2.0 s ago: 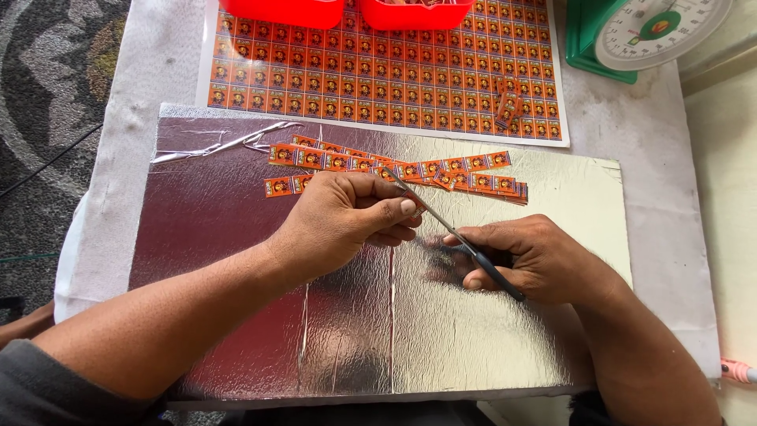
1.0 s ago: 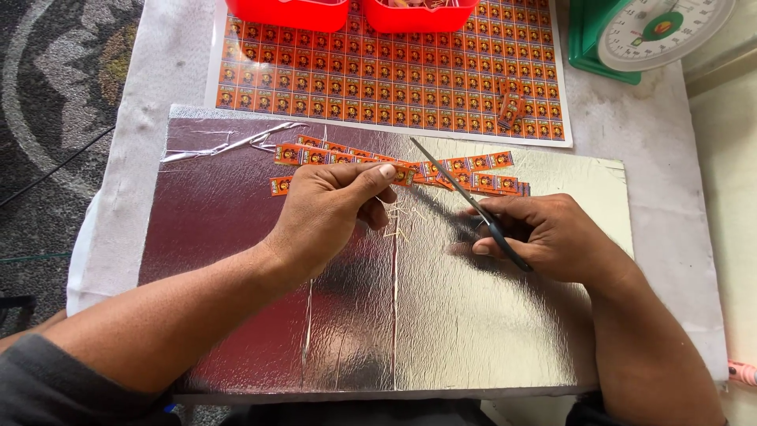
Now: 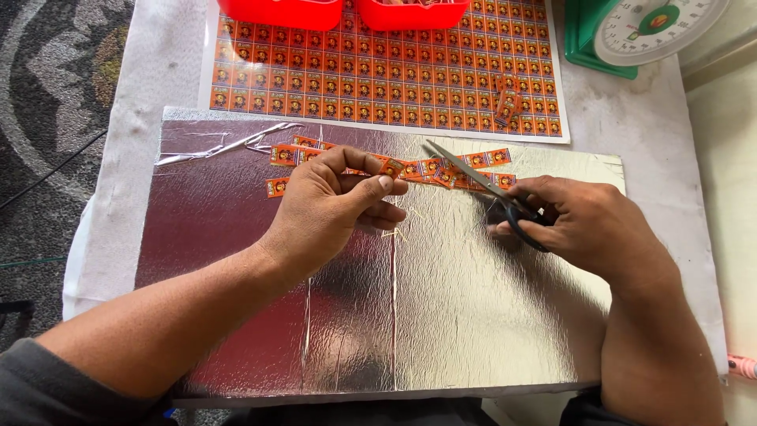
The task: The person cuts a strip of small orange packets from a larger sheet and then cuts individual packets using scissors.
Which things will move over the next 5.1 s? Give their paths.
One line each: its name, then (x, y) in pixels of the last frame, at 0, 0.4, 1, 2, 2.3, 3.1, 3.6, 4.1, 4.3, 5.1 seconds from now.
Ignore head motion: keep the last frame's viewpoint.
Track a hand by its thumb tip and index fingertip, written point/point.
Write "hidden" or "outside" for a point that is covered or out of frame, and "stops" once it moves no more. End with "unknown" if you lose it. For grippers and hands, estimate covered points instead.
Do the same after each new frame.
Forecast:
black-handled scissors: (497, 195) (504, 192) (506, 191) (505, 191) (505, 191) (506, 190) (504, 191) (510, 208) (492, 234) (478, 252)
small orange packet: (389, 170) (401, 170) (391, 147) hidden hidden hidden (330, 82) (401, 181) (417, 226) (409, 215)
left hand: (387, 177)/(381, 171) (388, 175)/(394, 182) (386, 161)/(389, 158) (325, 89)/(319, 97) (334, 95)/(339, 100) (341, 97)/(332, 62) (339, 92)/(333, 71) (398, 187)/(402, 167) (413, 223)/(418, 220) (405, 213)/(414, 217)
right hand: (509, 229)/(510, 190) (504, 226)/(512, 191) (503, 227)/(508, 192) (504, 226)/(507, 188) (504, 226)/(507, 189) (503, 226)/(507, 187) (504, 225)/(508, 187) (517, 248)/(507, 203) (503, 283)/(491, 238) (485, 297)/(466, 258)

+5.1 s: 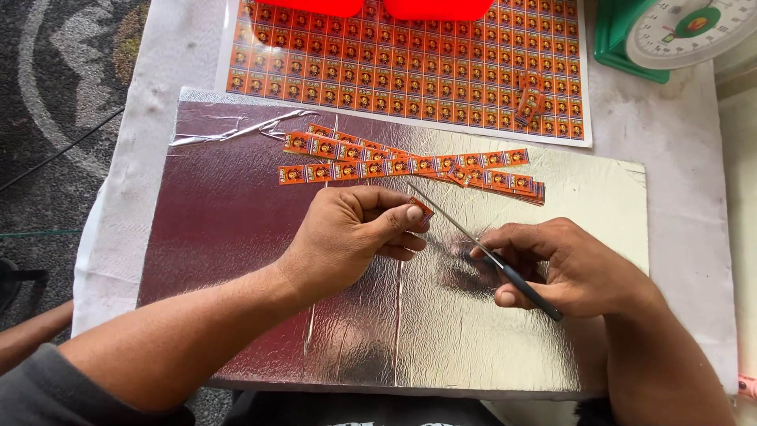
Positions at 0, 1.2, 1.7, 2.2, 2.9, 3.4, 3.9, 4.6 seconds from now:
right hand: (494, 301)/(476, 260) (487, 307)/(463, 259) (487, 306)/(463, 258) (487, 305)/(460, 254) stops

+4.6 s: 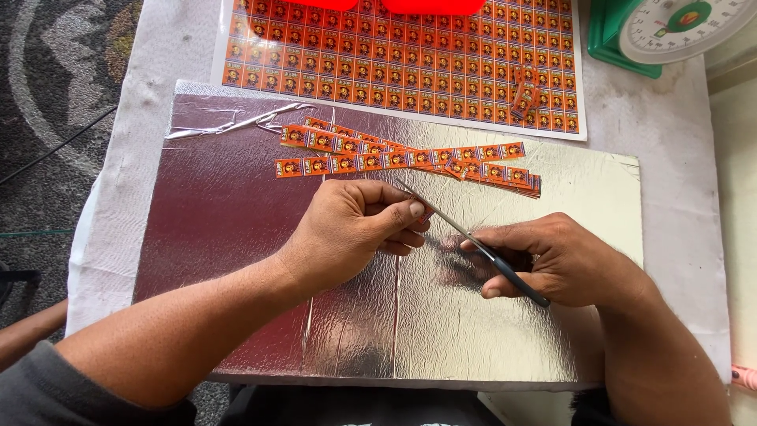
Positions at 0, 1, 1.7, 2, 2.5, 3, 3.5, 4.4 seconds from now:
black-handled scissors: (475, 243) (518, 210) (527, 206) (531, 203) (535, 203) (535, 202) (515, 211) (500, 224)
small orange packet: (423, 207) (417, 195) (380, 131) (366, 107) (343, 68) stops
small orange packet: (457, 169) (457, 169) (457, 169) (457, 169) (458, 171) (456, 178) (427, 184) (416, 168)
left hand: (419, 206)/(427, 212) (413, 197)/(411, 195) (343, 68)/(348, 48) (372, 73)/(367, 58) (461, 165)/(466, 163) (456, 180)/(461, 175) (430, 193)/(440, 173) (413, 176)/(416, 194)
right hand: (484, 298)/(460, 243) (518, 255)/(503, 208) (526, 243)/(509, 209) (531, 238)/(513, 210) (533, 236)/(520, 208) (533, 238)/(518, 212) (512, 254)/(502, 215) (504, 269)/(487, 227)

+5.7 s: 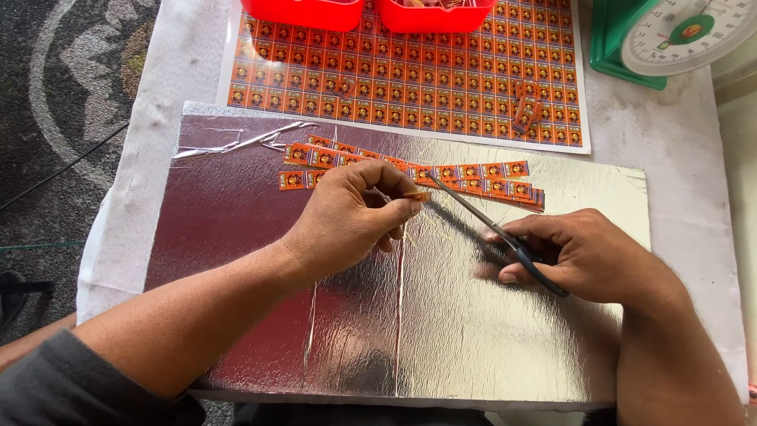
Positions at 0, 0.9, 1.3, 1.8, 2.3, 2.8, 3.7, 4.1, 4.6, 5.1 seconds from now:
black-handled scissors: (503, 235) (503, 238) (503, 242) (498, 248) (496, 247) (496, 251) (485, 255) stops
small orange packet: (416, 196) (426, 209) (423, 215) (416, 214) (412, 205) (415, 208) stops
left hand: (419, 202)/(414, 203) (427, 214)/(425, 191) (423, 222)/(422, 216) (424, 221)/(410, 218) (424, 217)/(420, 216) (427, 220)/(422, 220) (432, 223)/(429, 223) stops
right hand: (504, 278)/(490, 243) (504, 285)/(486, 241) (506, 293)/(490, 247) (502, 297)/(483, 250) (500, 298)/(476, 248) (498, 302)/(479, 254) (487, 308)/(472, 265) (486, 309)/(470, 263) (485, 306)/(466, 260) (485, 305)/(463, 258)

